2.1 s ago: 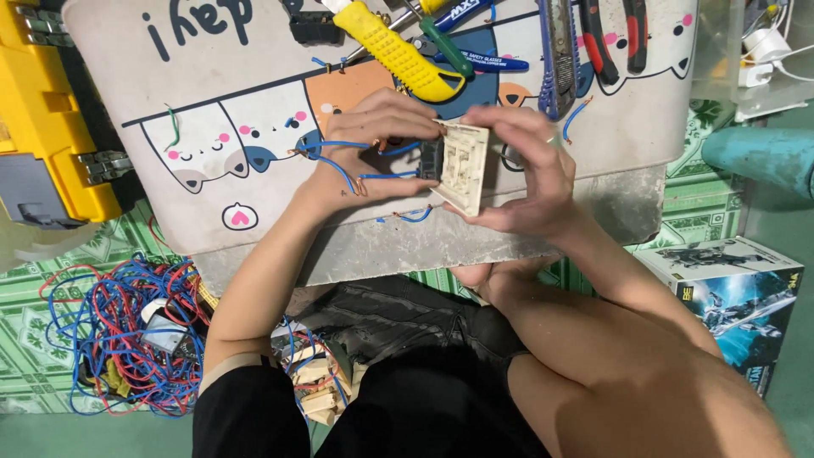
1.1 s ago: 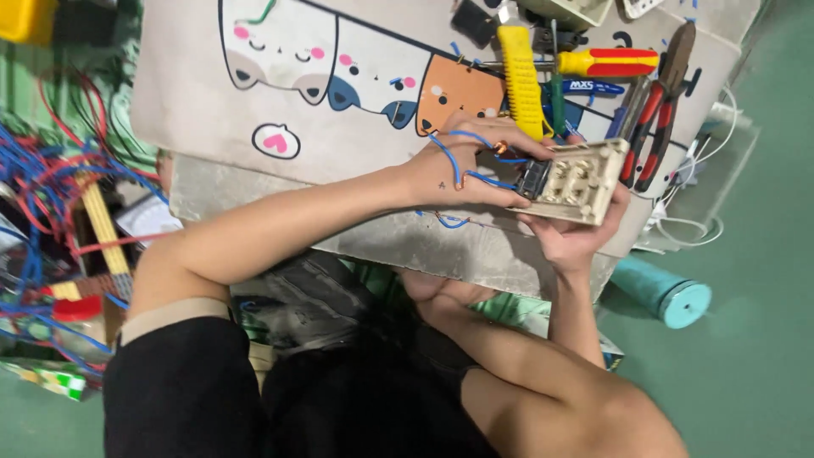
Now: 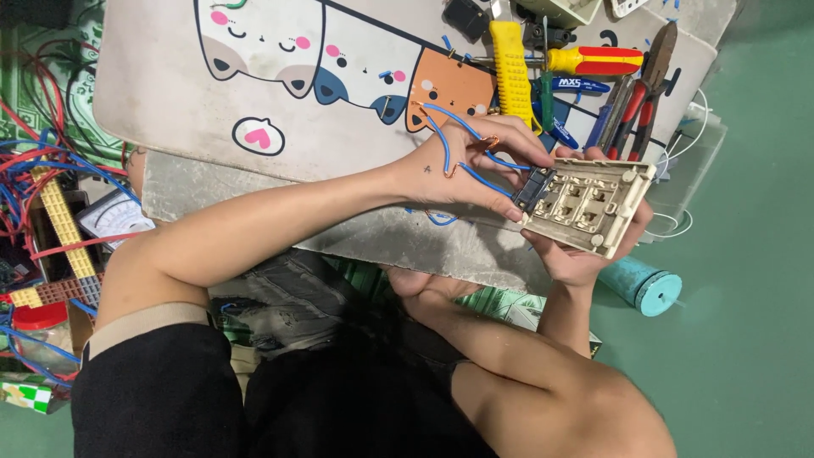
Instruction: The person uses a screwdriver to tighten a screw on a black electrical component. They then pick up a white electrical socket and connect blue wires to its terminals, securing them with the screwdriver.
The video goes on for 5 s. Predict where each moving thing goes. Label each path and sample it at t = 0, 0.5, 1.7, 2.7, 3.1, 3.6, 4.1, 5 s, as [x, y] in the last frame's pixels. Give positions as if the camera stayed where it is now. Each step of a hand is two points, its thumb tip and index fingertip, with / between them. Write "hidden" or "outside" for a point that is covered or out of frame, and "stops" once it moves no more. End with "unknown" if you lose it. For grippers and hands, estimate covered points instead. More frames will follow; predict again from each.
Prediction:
white socket faceplate: [588, 205] [577, 207] [573, 209] [541, 197] [551, 198] [557, 193] [552, 191] [565, 178]
black electrical component with blue wires: [534, 190] [533, 190] [531, 192] [517, 191] [524, 185] [527, 180] [524, 178] [533, 178]
left hand: [526, 217]/[553, 158] [528, 216]/[553, 164] [522, 211]/[549, 173] [518, 209]/[534, 178] [527, 204]/[546, 167] [529, 204]/[553, 162] [526, 216]/[540, 166] [514, 192]/[546, 147]
right hand: [514, 228]/[629, 183] [509, 226]/[610, 186] [503, 224]/[585, 177] [496, 215]/[552, 169] [498, 206]/[592, 158] [498, 204]/[606, 158] [499, 202]/[592, 154] [534, 179]/[575, 165]

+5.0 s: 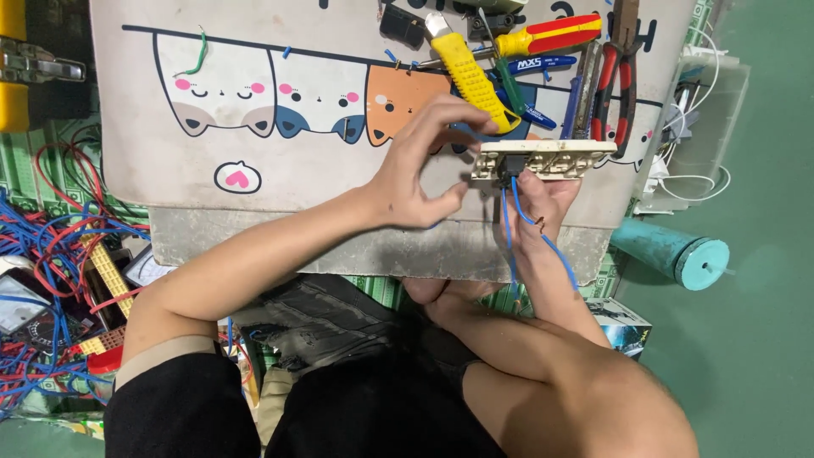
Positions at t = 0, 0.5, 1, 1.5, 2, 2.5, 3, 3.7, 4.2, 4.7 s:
white socket faceplate: [544, 158] [516, 156] [506, 167] [506, 166] [510, 165] [511, 166] [508, 165] [409, 26] [386, 9] [373, 8]
black electrical component with blue wires: [511, 164] [484, 166] [484, 171] [484, 170] [488, 168] [487, 161] [485, 157] [380, 27] [359, 6] [354, 10]
left hand: [474, 184]/[491, 134] [485, 176]/[498, 135] [482, 180]/[503, 137] [485, 183]/[500, 123] [484, 183]/[505, 124] [485, 174]/[501, 114] [487, 167]/[502, 119] [372, 18]/outside [351, 9]/outside [344, 3]/outside
right hand: [512, 165]/[553, 143] [492, 170]/[550, 142] [494, 172]/[520, 159] [490, 172]/[523, 165] [493, 173]/[530, 167] [483, 175]/[524, 170] [567, 165]/[563, 148] [579, 148]/[580, 146] [613, 130]/[609, 127] [513, 107]/[514, 100]

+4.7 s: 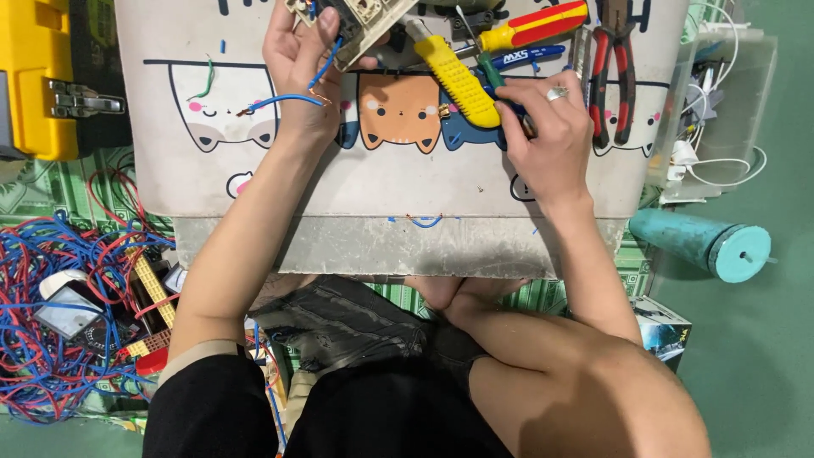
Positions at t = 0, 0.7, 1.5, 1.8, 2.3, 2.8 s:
white socket faceplate: [359, 18] [396, 21] [420, 46] [422, 49] [429, 55] [473, 119]
black electrical component with blue wires: [341, 22] [364, 25] [392, 47] [394, 50] [401, 58] [446, 113]
yellow and red screwdriver: [523, 29] [523, 29] [635, 157] [651, 177] [612, 206] [687, 169]
left hand: [331, 16]/outside [366, 41]/outside [396, 62]/[383, 9] [397, 67]/[388, 17] [405, 69]/[393, 21] [448, 125]/[455, 82]
right hand: [502, 97]/[503, 91] [583, 37]/outside [670, 173]/[692, 141] [559, 167]/[567, 160] [515, 193]/[528, 192] [570, 163]/[586, 161]

